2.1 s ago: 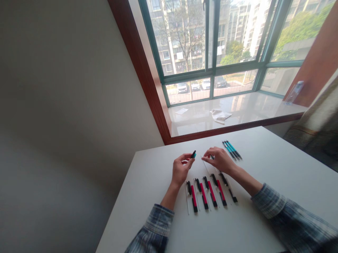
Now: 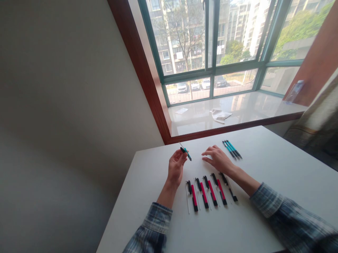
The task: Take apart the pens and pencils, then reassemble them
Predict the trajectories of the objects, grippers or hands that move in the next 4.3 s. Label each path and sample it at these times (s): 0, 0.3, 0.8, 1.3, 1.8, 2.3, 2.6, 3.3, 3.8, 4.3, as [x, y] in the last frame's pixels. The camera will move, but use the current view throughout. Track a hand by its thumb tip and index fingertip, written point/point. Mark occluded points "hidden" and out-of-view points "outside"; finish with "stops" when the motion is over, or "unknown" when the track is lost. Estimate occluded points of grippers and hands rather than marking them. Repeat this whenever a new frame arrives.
teal pen barrel: [188, 155] [188, 156] [186, 159] [187, 161] [187, 162] [188, 162] [190, 163] [188, 160] [188, 157] [186, 159]
black grip section of teal pen: [183, 150] [185, 149] [187, 152] [193, 156] [195, 157] [196, 157] [197, 158] [208, 141] [207, 146] [205, 147]
thin ink refill: [181, 145] [184, 145] [189, 146] [198, 151] [201, 152] [200, 154] [202, 155] [197, 153] [193, 149] [196, 152]
left hand: [188, 153]/[186, 151] [190, 154]/[188, 151] [190, 155]/[188, 153] [193, 158]/[193, 156] [193, 160]/[194, 158] [193, 160]/[195, 158] [195, 160]/[197, 158] [190, 158]/[192, 156] stops
right hand: [203, 158]/[201, 156] [204, 159]/[202, 160] [204, 162]/[202, 165] [203, 153]/[200, 154] [206, 149]/[206, 146] [202, 154]/[202, 149] [199, 161]/[198, 155] [210, 144]/[206, 140] [207, 148]/[208, 145] [208, 147]/[206, 142]

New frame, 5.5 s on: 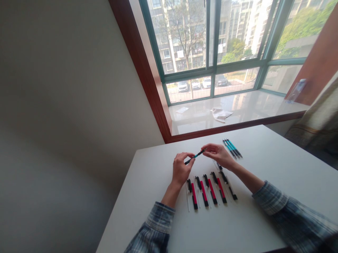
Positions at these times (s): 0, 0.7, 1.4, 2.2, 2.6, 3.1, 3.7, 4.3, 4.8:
teal pen barrel: [192, 159] [192, 157] [192, 157] [192, 158] [192, 159] [192, 158] [191, 157] [236, 135] [237, 143]
black grip section of teal pen: [201, 153] [200, 153] [201, 154] [200, 156] [200, 157] [200, 156] [200, 155] [244, 139] [244, 150]
left hand: [194, 158]/[196, 157] [193, 157]/[196, 157] [194, 158]/[196, 157] [193, 158]/[196, 157] [194, 158]/[196, 158] [194, 158]/[196, 157] [191, 157]/[194, 157] [187, 154]/[187, 150] [185, 156]/[187, 155]
right hand: [203, 153]/[201, 150] [204, 153]/[203, 151] [203, 155]/[204, 153] [203, 156]/[204, 156] [203, 156]/[204, 156] [203, 157]/[204, 157] [206, 155]/[203, 155] [247, 143]/[248, 144] [248, 155]/[247, 155]

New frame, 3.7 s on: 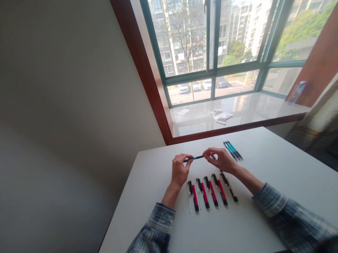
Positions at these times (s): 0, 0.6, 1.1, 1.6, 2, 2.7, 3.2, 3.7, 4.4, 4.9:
teal pen barrel: [192, 159] [236, 137] [238, 145] [236, 146] stops
black grip section of teal pen: [201, 157] [244, 141] [245, 152] [243, 153] stops
black grip section of white pen: hidden [212, 156] [212, 156] [212, 156] [212, 156] [212, 156] [212, 156] [212, 156] [208, 151] [195, 159]
left hand: [192, 159]/[195, 158] [189, 155]/[189, 152] [187, 158]/[188, 156] [185, 158]/[187, 157] [185, 159]/[187, 157] [185, 160]/[188, 158] [187, 159]/[189, 158] [187, 159]/[190, 158] [194, 158]/[195, 156] [198, 161]/[197, 160]
right hand: [207, 157]/[203, 156] [247, 145]/[249, 146] [248, 157]/[248, 157] [247, 158]/[245, 158] [247, 159]/[245, 159] [236, 152]/[233, 146] [218, 155]/[211, 146] [218, 160]/[208, 148] [210, 157]/[204, 147] [210, 150]/[208, 146]

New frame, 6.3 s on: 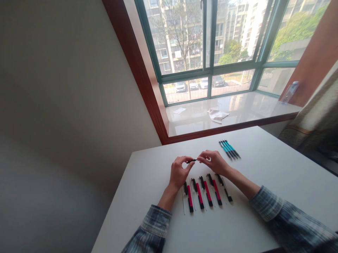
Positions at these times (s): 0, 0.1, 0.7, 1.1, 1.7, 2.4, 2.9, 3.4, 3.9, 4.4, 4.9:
white pen barrel with black end: [214, 166] [214, 166] [214, 166] [214, 166] [214, 166] [214, 166] [213, 165] [212, 157] [197, 169] [190, 170] [191, 158]
black grip section of white pen: [192, 161] [192, 161] [192, 162] [192, 162] [193, 160] [191, 158] [187, 155] [186, 155] [188, 155] [183, 152] [177, 149]
left hand: [194, 162]/[195, 160] [195, 162]/[195, 160] [195, 163]/[196, 161] [195, 163]/[195, 161] [195, 161]/[193, 156] [193, 161]/[192, 159] [190, 158]/[188, 156] [192, 160]/[189, 157] [193, 159]/[192, 156] [188, 155]/[186, 154] [184, 153]/[181, 151]
right hand: [198, 158]/[198, 161] [198, 159]/[198, 159] [197, 161]/[198, 162] [198, 161]/[199, 162] [196, 165]/[197, 166] [209, 161]/[205, 152] [215, 170]/[207, 156] [212, 163]/[206, 152] [200, 166]/[194, 154] [194, 167]/[193, 166] [192, 162]/[190, 158]

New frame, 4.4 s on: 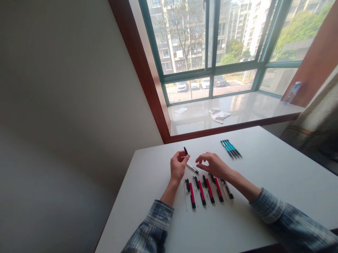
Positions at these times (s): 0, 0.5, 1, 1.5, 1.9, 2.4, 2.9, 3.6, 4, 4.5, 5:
white pen barrel with black end: [193, 169] [194, 157] [194, 161] [193, 163] [192, 161] [192, 164] [193, 164] [188, 160] [189, 161] [192, 165] [193, 164]
black grip section of white pen: [186, 151] [181, 149] [187, 151] [187, 155] [189, 155] [197, 159] [199, 160] [187, 152] [187, 153] [199, 161] [198, 159]
thin ink refill: [211, 162] [211, 162] [211, 162] [211, 162] [211, 162] [211, 162] [210, 161] [209, 161] [206, 160] [209, 150] [203, 154]
left hand: [191, 155]/[189, 153] [187, 152]/[184, 151] [193, 156]/[191, 154] [192, 159]/[191, 155] [194, 158]/[193, 155] [198, 162]/[199, 159] [200, 163]/[200, 160] [190, 156]/[189, 152] [191, 156]/[189, 153] [199, 164]/[199, 160] [199, 162]/[199, 159]
right hand: [196, 165]/[196, 164] [195, 161]/[192, 157] [192, 160]/[194, 157] [213, 159]/[213, 157] [210, 155]/[209, 155] [207, 152]/[202, 151] [203, 161]/[200, 155] [211, 163]/[212, 164] [211, 158]/[211, 161] [208, 152]/[206, 152] [203, 159]/[201, 156]

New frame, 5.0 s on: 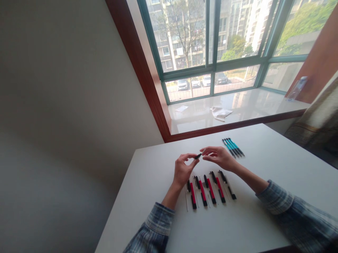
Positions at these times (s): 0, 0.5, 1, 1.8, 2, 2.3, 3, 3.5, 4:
white pen barrel with black end: [192, 161] [191, 158] [188, 158] [189, 161] [190, 161] [192, 162] [188, 161] [185, 157] [185, 157]
black grip section of white pen: [198, 156] [187, 149] [193, 154] [197, 156] [197, 157] [200, 158] [214, 139] [206, 148] [206, 148]
thin ink refill: [203, 151] [186, 143] [199, 149] [204, 152] [204, 152] [205, 156] [198, 153] [196, 153] [196, 153]
left hand: [199, 159]/[199, 156] [192, 153]/[191, 151] [193, 157]/[193, 153] [195, 159]/[198, 156] [196, 159]/[198, 156] [199, 160]/[201, 157] [193, 159]/[194, 157] [190, 157]/[191, 156] [189, 157]/[190, 156]
right hand: [204, 156]/[201, 153] [211, 155]/[212, 157] [209, 148]/[208, 147] [208, 150]/[209, 146] [207, 152]/[208, 147] [203, 158]/[202, 153] [213, 142]/[212, 141] [210, 148]/[206, 146] [210, 149]/[208, 147]

